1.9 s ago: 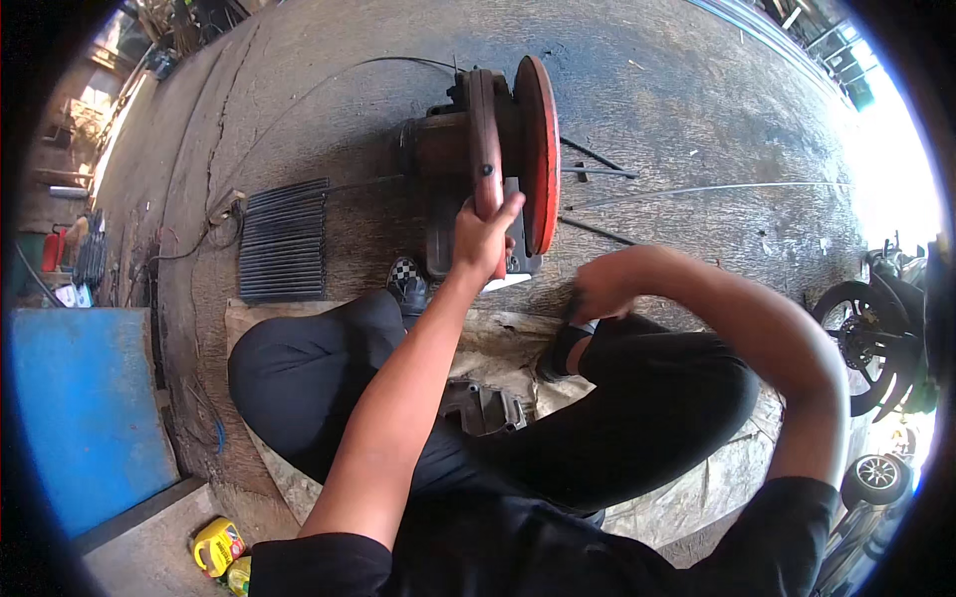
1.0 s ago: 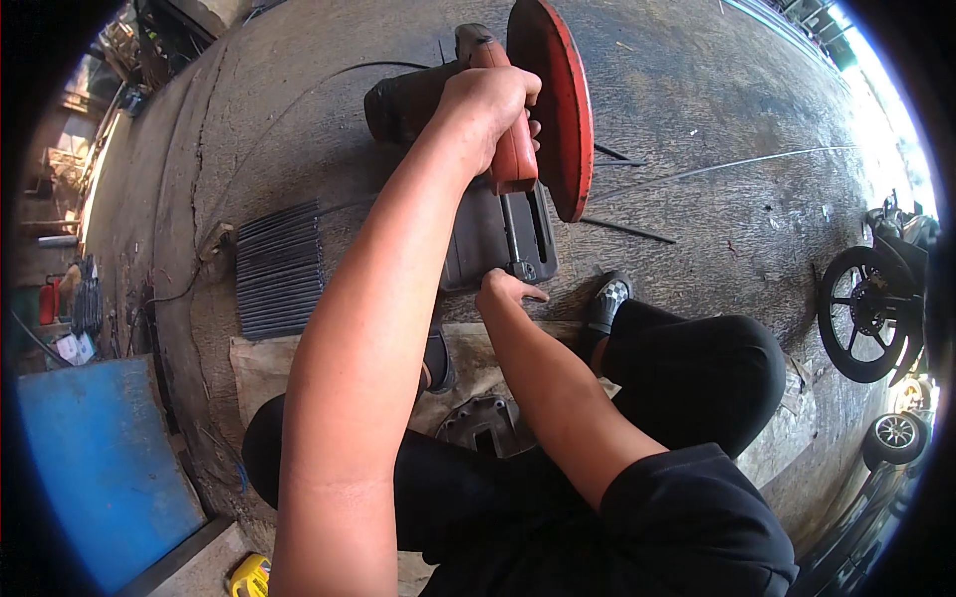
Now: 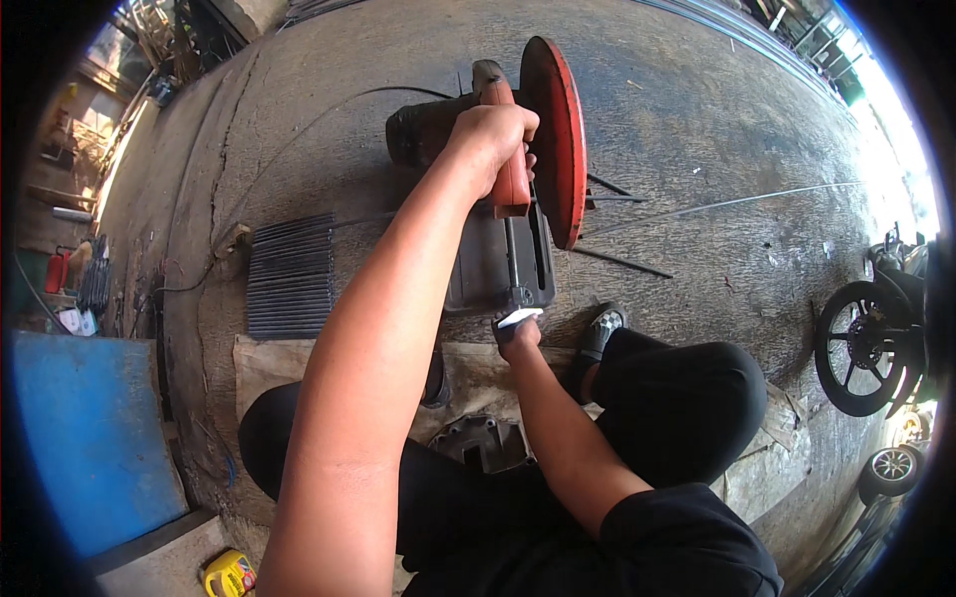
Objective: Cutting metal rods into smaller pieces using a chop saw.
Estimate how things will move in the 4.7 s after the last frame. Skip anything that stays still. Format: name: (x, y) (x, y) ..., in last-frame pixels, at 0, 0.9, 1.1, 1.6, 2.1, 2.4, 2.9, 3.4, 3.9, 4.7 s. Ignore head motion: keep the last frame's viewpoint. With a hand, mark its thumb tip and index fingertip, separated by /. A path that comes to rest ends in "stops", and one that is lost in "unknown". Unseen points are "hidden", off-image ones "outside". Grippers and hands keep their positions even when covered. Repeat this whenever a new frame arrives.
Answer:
red chop saw: (505, 149) (507, 150) (509, 157) (505, 168) (505, 184) stops
left hand: (529, 137)/(523, 138) (525, 156)/(499, 156) (527, 180)/(471, 149) (527, 241)/(481, 193) (527, 263)/(486, 219) (526, 264)/(488, 223) (523, 267)/(489, 226) (523, 271)/(484, 226) (523, 275)/(486, 231) (524, 276)/(490, 235)
right hand: (534, 314)/(524, 309) (547, 152)/(573, 119) (552, 171)/(578, 138) (552, 209)/(575, 179) (548, 228)/(574, 196) (548, 230)/(575, 200) (548, 235)/(574, 205) (547, 239)/(574, 209) stops

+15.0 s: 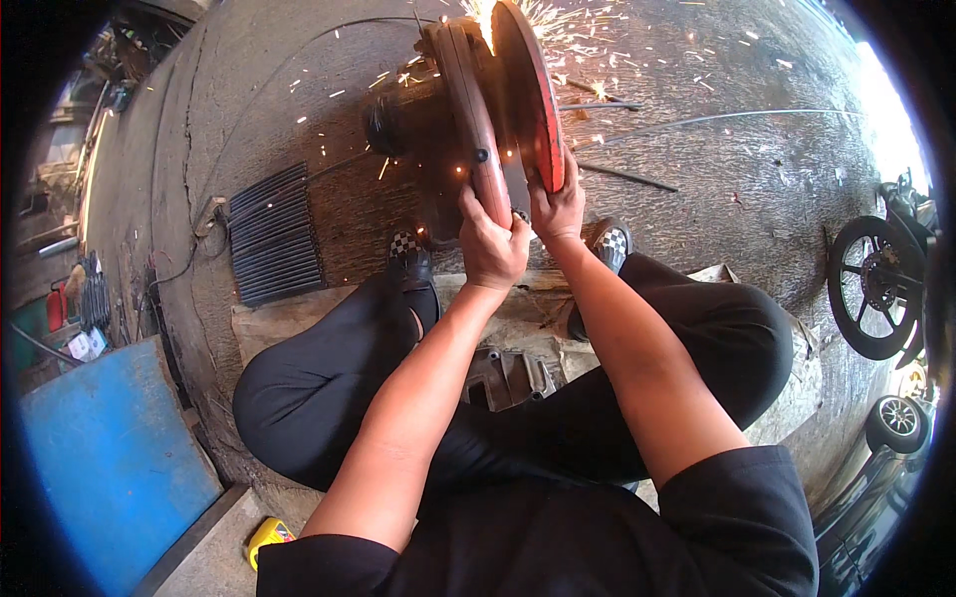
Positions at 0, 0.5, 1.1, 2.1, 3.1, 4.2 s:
red chop saw: (480, 118) (480, 119) (476, 121) (500, 108) (567, 92) (567, 92)
silver metal rod: (580, 106) (580, 106) (580, 106) (600, 120) (667, 157) (646, 150)
left hand: (512, 216)/(468, 172) (517, 217)/(469, 176) (515, 219)/(470, 175) (508, 199)/(462, 148) (632, 226)/(633, 211) (630, 151)/(630, 153)
right hand: (534, 173)/(561, 143) (533, 174)/(563, 144) (531, 175)/(560, 144) (622, 149)/(624, 144) (679, 159)/(680, 159) (645, 167)/(649, 152)

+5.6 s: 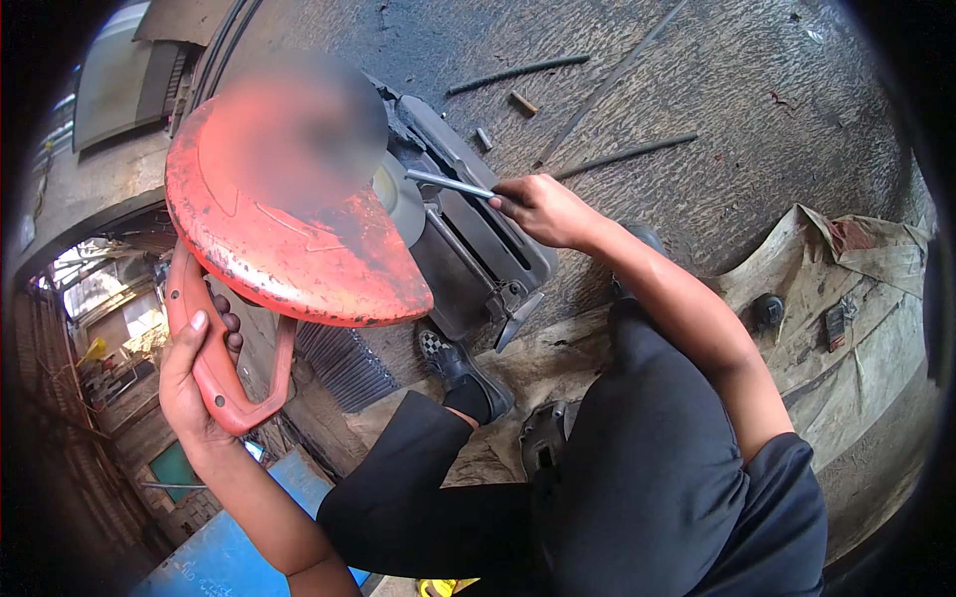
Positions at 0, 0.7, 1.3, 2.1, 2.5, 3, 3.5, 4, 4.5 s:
silver metal rod: (515, 199) (513, 225) (514, 202) (515, 204) (511, 212) (507, 222) (508, 219) (510, 212) (509, 205)
right hand: (491, 203)/(497, 198) (488, 225)/(491, 227) (494, 208)/(488, 196) (495, 212)/(478, 192) (484, 215)/(488, 210) (478, 217)/(487, 238) (479, 219)/(484, 221) (481, 215)/(489, 217) (486, 212)/(492, 211)

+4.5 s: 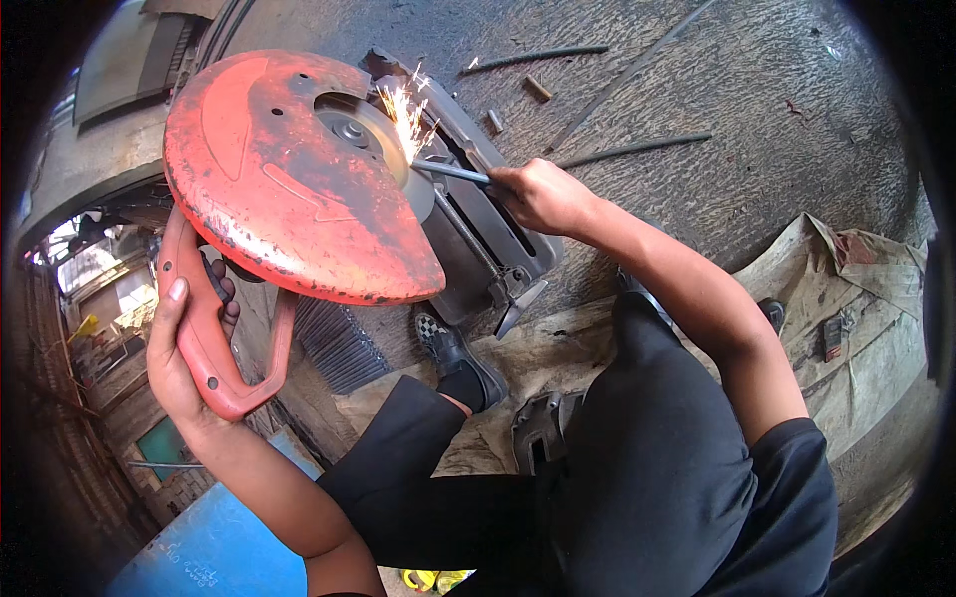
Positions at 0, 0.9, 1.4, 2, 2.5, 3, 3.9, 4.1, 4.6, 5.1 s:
silver metal rod: (520, 188) (524, 154) (526, 136) (523, 176) (522, 180) (530, 175) (519, 206) stops
right hand: (497, 194)/(502, 193) (505, 163)/(494, 154) (503, 153)/(489, 144) (494, 171)/(508, 178) (487, 178)/(501, 184) (493, 181)/(497, 178) (498, 203)/(491, 203) (495, 205)/(489, 199) (503, 202)/(481, 177) (498, 191)/(493, 211)

